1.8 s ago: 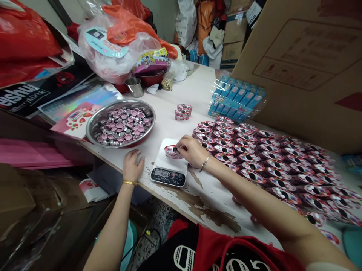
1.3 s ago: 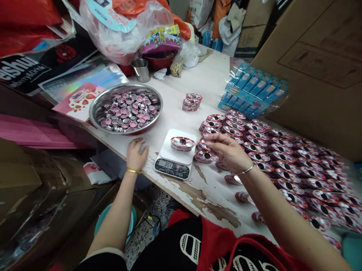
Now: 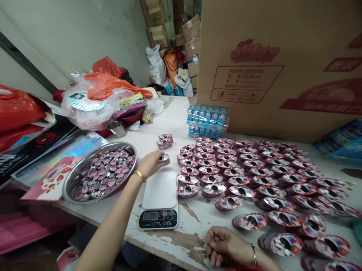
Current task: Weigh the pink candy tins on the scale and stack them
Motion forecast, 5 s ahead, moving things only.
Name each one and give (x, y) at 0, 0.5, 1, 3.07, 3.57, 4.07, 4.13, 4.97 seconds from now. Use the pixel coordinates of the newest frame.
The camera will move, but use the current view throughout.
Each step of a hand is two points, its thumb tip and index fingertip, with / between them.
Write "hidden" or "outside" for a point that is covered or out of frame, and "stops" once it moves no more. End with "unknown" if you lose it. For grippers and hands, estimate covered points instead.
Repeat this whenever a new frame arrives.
pink oval candy tin: (163, 160) (166, 148) stops
pink oval candy tin: (188, 149) (188, 149) (172, 156) hidden hidden (161, 185) stops
left hand: (167, 162)/(166, 157) (185, 145)/(185, 143) (170, 152)/(172, 152) unknown
right hand: (208, 244)/(208, 243) (208, 231)/(207, 234) (210, 237)/(209, 239) outside outside (315, 175)/(317, 176) (269, 169)/(269, 168) (158, 182)/(155, 184)

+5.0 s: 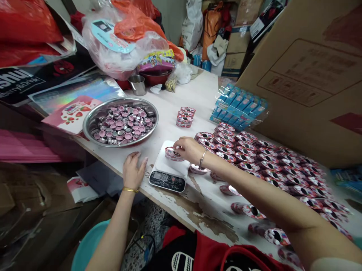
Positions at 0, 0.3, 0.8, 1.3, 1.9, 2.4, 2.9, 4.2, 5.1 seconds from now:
pink oval candy tin: (174, 154) (174, 154) (174, 154) (174, 154) (184, 157) (186, 157) (186, 123) stops
handful of small white candies: hidden hidden hidden hidden (191, 168) (195, 167) (211, 172) (219, 202) hidden
left hand: (146, 158)/(142, 152) (147, 158)/(143, 153) (147, 159)/(143, 154) (152, 160)/(146, 150) (184, 161)/(186, 152) (184, 161)/(187, 153) (187, 127)/(185, 120) (173, 145)/(174, 138) (146, 160)/(147, 156)
right hand: (177, 148)/(173, 149) (192, 142)/(192, 141) (194, 153)/(193, 153) (185, 151)/(184, 155) (193, 159)/(190, 161) (196, 158)/(194, 159) (209, 160)/(201, 160) (216, 205)/(210, 198) (180, 149)/(177, 150)

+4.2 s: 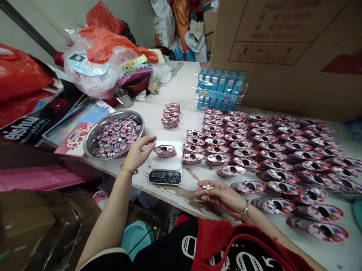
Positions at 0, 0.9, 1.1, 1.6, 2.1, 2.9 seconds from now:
left hand: (156, 145)/(158, 139) (142, 165)/(143, 160) (142, 165)/(143, 161) (142, 164)/(143, 161) (142, 164)/(143, 161) (152, 165)/(144, 150)
right hand: (203, 190)/(200, 185) (164, 148)/(162, 149) (164, 148)/(161, 148) (175, 141)/(173, 142) (170, 152)/(169, 149) (168, 144)/(168, 146)

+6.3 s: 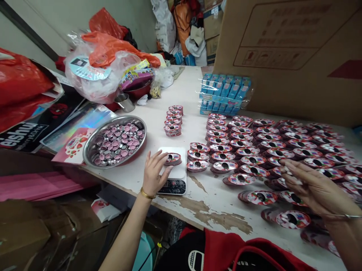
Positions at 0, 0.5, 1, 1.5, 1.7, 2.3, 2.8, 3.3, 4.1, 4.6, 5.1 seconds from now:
pink oval candy tin: (172, 158) (173, 133) stops
pink oval candy tin: (199, 148) (199, 148) (199, 148) (183, 145) (175, 158) (170, 172) stops
handful of small white candies: hidden hidden (285, 178) (263, 195) (245, 200) hidden hidden hidden hidden hidden hidden
left hand: (172, 167)/(172, 155) (173, 136)/(174, 129) (192, 139)/(194, 133) (179, 141)/(181, 142) (170, 153)/(172, 153) (156, 164)/(156, 173) (154, 178)/(155, 175) (152, 178)/(153, 172) (148, 178)/(149, 173) (150, 178)/(151, 172) (148, 179)/(149, 174)

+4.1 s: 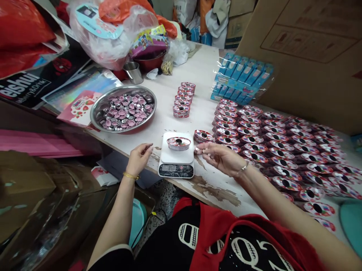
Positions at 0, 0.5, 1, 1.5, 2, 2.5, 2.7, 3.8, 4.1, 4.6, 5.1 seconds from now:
pink oval candy tin: (178, 142) (178, 142) (178, 142) (178, 142) (178, 142) (178, 142) (184, 139) (181, 114) stops
pink oval candy tin: (204, 136) (204, 136) (204, 136) (204, 136) (204, 136) (204, 136) (204, 136) (204, 136) (206, 133) (179, 140) (178, 141)
left hand: (153, 148)/(153, 144) (156, 147)/(156, 144) (153, 149)/(153, 145) (154, 147)/(154, 144) (155, 147)/(155, 143) (180, 152)/(178, 129) (190, 154)/(193, 139) (184, 121)/(185, 109) (204, 136)/(206, 128) (180, 145)/(178, 135) (154, 145)/(154, 138)
right hand: (203, 150)/(199, 147) (184, 141)/(179, 138) (191, 128)/(186, 127) (213, 159)/(210, 160) (187, 144)/(184, 146) (199, 140)/(192, 141) (209, 152)/(201, 153) (208, 166)/(202, 173) (209, 168)/(203, 175) (214, 172)/(213, 176) (219, 179)/(216, 176)

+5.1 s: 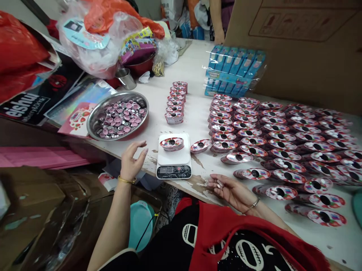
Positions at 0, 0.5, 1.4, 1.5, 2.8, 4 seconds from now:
pink oval candy tin: (171, 143) (171, 143) (171, 143) (171, 143) (172, 129) (175, 122)
handful of small white candies: (219, 184) (208, 162) hidden hidden hidden hidden
left hand: (147, 149)/(147, 143) (163, 153)/(163, 141) (150, 151)/(149, 144) (147, 152)/(147, 145) (174, 133)/(173, 124) (165, 140)/(162, 129)
right hand: (216, 178)/(213, 175) (201, 161)/(199, 160) (177, 130)/(177, 129) (186, 129)/(187, 132) (193, 167)/(192, 167) (194, 167)/(190, 163)

